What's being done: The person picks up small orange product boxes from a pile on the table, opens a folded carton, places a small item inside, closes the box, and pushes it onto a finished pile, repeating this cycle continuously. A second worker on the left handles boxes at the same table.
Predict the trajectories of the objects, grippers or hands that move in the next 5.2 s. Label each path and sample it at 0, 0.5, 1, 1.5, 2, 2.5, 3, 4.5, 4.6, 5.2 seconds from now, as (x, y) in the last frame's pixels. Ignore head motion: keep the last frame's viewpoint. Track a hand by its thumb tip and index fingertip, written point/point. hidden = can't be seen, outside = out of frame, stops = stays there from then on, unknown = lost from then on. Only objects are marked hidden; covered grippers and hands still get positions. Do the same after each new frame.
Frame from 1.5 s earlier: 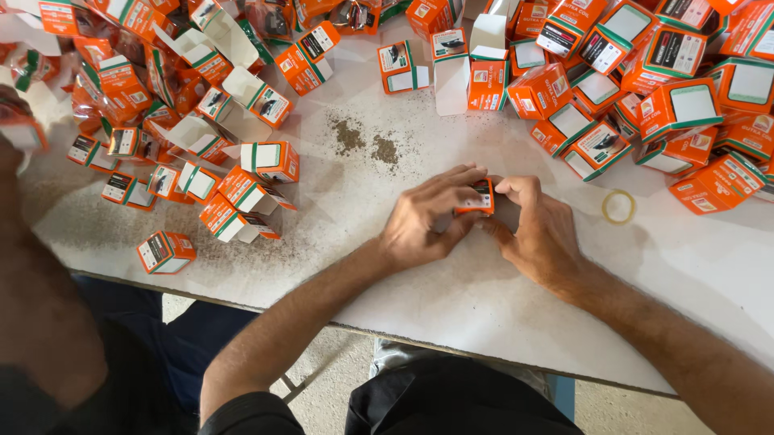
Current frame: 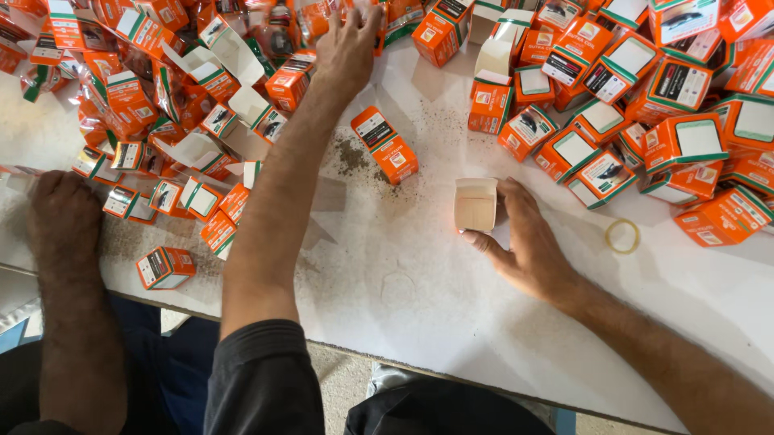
small orange product box: (475, 208) (495, 223) (472, 219) (473, 216) (470, 214) (470, 216) (472, 224) (602, 123) stops
small orange product box: (389, 151) (389, 151) (389, 151) (389, 151) (389, 151) (389, 151) (389, 151) (475, 193) (476, 194) (492, 218)
orange plastic packet with small part: (358, 24) (468, 238) (478, 228) (475, 221) (465, 219) (466, 225) hidden hidden hidden hidden
orange plastic packet with small part: hidden (338, 47) (338, 47) (338, 47) (338, 47) (338, 47) (338, 47) (338, 47) (347, 36) (479, 246)
left hand: (364, 46)/(376, 3) (436, 247)/(457, 216) (477, 232)/(477, 208) (460, 223)/(455, 209) (455, 226)/(464, 211) (466, 210)/(464, 209) (461, 252)/(473, 217) (378, 63)/(393, 19) (350, 49)/(367, 0) (456, 233)/(460, 222)
right hand: (466, 235)/(486, 185) (476, 248)/(484, 208) (478, 248)/(480, 199) (473, 249)/(485, 198) (476, 253)/(475, 210) (475, 266)/(488, 208) (481, 248)/(492, 211) (472, 215)/(491, 165) (474, 216)/(493, 163) (481, 244)/(486, 194)

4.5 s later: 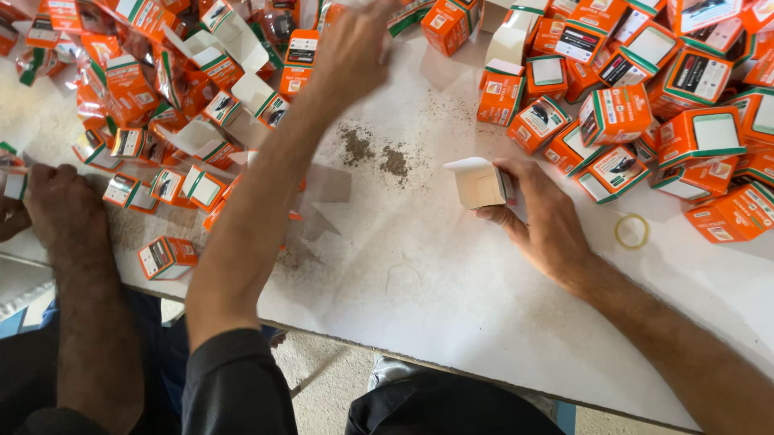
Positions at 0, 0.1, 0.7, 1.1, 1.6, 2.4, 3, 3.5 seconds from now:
small orange product box: (483, 186) (484, 187) (499, 212) (482, 207) (481, 196) (483, 209) (487, 212) (493, 190)
orange plastic packet with small part: (333, 17) (357, 20) (501, 241) (495, 224) (483, 212) (486, 228) hidden hidden
left hand: (385, 51)/(402, 5) (355, 36)/outside (463, 226)/(470, 214) (486, 231)/(481, 206) (478, 201)/(470, 189) (474, 203)/(488, 176) (480, 224)/(477, 216) (377, 223)/(389, 195)
right hand: (479, 208)/(500, 158) (481, 210)/(502, 156) (487, 237)/(494, 187) (475, 241)/(485, 193) (482, 234)/(509, 179) (486, 232)/(496, 206) (490, 226)/(492, 204) (516, 209)/(510, 198)

